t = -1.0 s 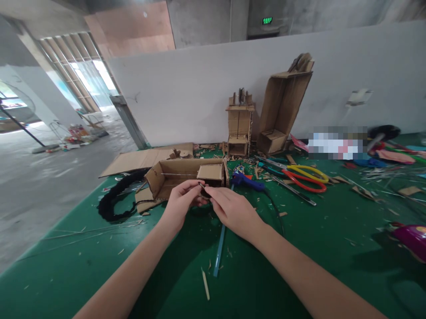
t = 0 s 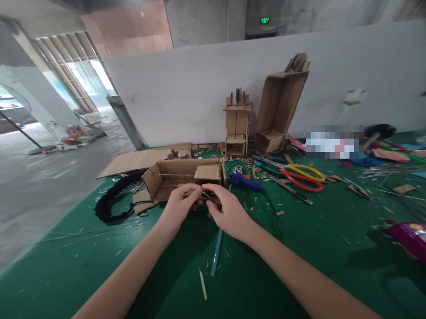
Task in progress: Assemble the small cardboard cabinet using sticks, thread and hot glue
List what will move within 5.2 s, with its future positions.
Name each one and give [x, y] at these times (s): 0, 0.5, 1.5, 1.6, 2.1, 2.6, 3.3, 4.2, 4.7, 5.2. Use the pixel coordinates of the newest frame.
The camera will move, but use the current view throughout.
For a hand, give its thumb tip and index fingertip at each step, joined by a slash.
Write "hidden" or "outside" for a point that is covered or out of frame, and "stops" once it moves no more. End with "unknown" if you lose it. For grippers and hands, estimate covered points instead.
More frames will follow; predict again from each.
left hand: [205, 190]/[205, 193] [204, 193]/[202, 203] [202, 192]/[202, 179] [201, 191]/[202, 179] [199, 190]/[203, 182] [196, 191]/[201, 181] [198, 191]/[201, 181] [197, 192]/[201, 181] [197, 193]/[199, 182] [199, 190]/[199, 183]
right hand: [210, 202]/[201, 188] [204, 198]/[199, 198] [204, 186]/[201, 187] [204, 187]/[201, 186] [205, 185]/[202, 187] [202, 189]/[200, 186] [201, 186]/[198, 186] [201, 187]/[198, 190] [202, 188]/[201, 188] [207, 200]/[202, 190]

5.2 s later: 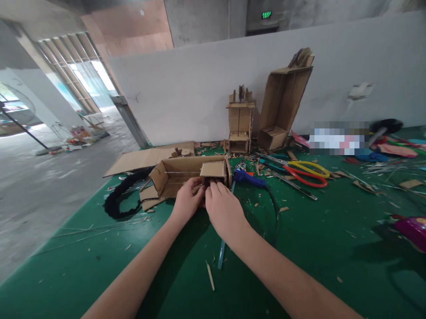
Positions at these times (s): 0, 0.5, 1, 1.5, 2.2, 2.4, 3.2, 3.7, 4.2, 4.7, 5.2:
open cardboard cabinet with small inner box and thread: [190, 177] [190, 176] [189, 178] [190, 178] [186, 160] [188, 159] [190, 177] [187, 182] stops
left hand: [204, 186]/[204, 179] [204, 186]/[206, 178] [204, 186]/[207, 177] [202, 186]/[204, 175] [202, 190]/[201, 172] [204, 192]/[209, 182] [205, 189]/[205, 180] [200, 189]/[200, 187] stops
right hand: [212, 196]/[207, 186] [212, 196]/[208, 191] [207, 190]/[204, 177] unknown

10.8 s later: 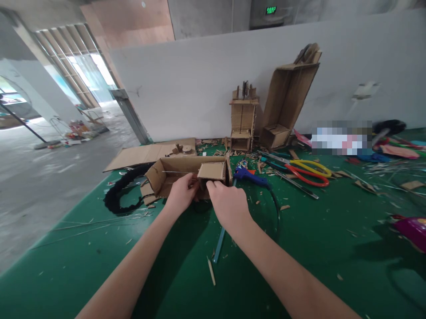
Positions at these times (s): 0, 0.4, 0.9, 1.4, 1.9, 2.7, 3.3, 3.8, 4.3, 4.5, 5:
right hand: [217, 190]/[212, 190] [219, 191]/[215, 194] [218, 188]/[213, 188] [218, 188]/[213, 188] [219, 189]/[214, 189] [219, 187]/[213, 187] [219, 192]/[212, 191] [214, 192]/[209, 195] [221, 193]/[215, 194] [221, 194]/[215, 194] [238, 194]/[238, 200]

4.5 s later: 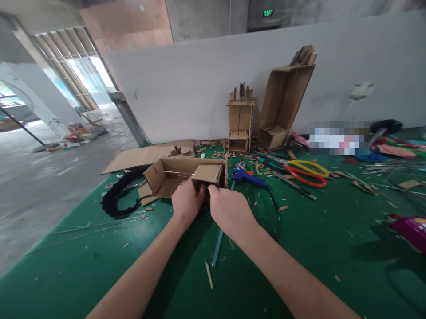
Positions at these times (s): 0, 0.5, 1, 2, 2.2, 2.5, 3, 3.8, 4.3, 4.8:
open cardboard cabinet with small inner box and thread: [185, 179] [185, 179] [189, 166] [206, 171] [209, 171] [212, 172] [215, 172] [214, 172] [216, 173] [220, 173]
short thin wooden stick: hidden [222, 194] [244, 199] hidden hidden hidden hidden hidden hidden hidden
left hand: [201, 184]/[198, 186] [200, 184]/[197, 185] [191, 186]/[194, 173] [192, 192]/[201, 191] [193, 193]/[200, 195] [193, 194]/[202, 200] [199, 195]/[209, 192] [200, 195]/[208, 193] [203, 198]/[212, 195] [204, 200]/[214, 196]
right hand: [217, 196]/[212, 196] [234, 196]/[234, 202] [258, 201]/[249, 198] [224, 201]/[222, 195] [218, 204]/[216, 189] [215, 203]/[202, 185] [216, 204]/[211, 192] [219, 204]/[209, 189] [224, 204]/[212, 189] [225, 205]/[220, 192]

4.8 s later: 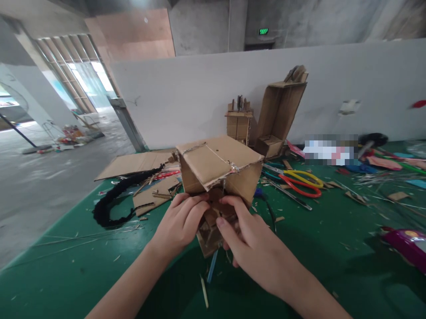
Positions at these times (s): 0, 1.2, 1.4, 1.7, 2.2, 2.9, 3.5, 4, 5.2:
open cardboard cabinet with small inner box and thread: [218, 184] [221, 192] [221, 192] [221, 193] [221, 192] [220, 192] [222, 191] [222, 190] [218, 191]
left hand: [202, 212]/[212, 208] [199, 208]/[205, 220] [201, 208]/[204, 221] [201, 207]/[204, 219] [204, 206]/[206, 217] [201, 207]/[203, 222] [205, 208]/[207, 219] [206, 207]/[210, 212] [200, 208]/[206, 211]
right hand: [223, 218]/[218, 204] [225, 203]/[224, 210] [230, 201]/[227, 210] [230, 196]/[228, 204] [235, 196]/[230, 201] [231, 196]/[226, 203] [235, 196]/[230, 200] [234, 193]/[230, 198] [220, 206]/[218, 210]

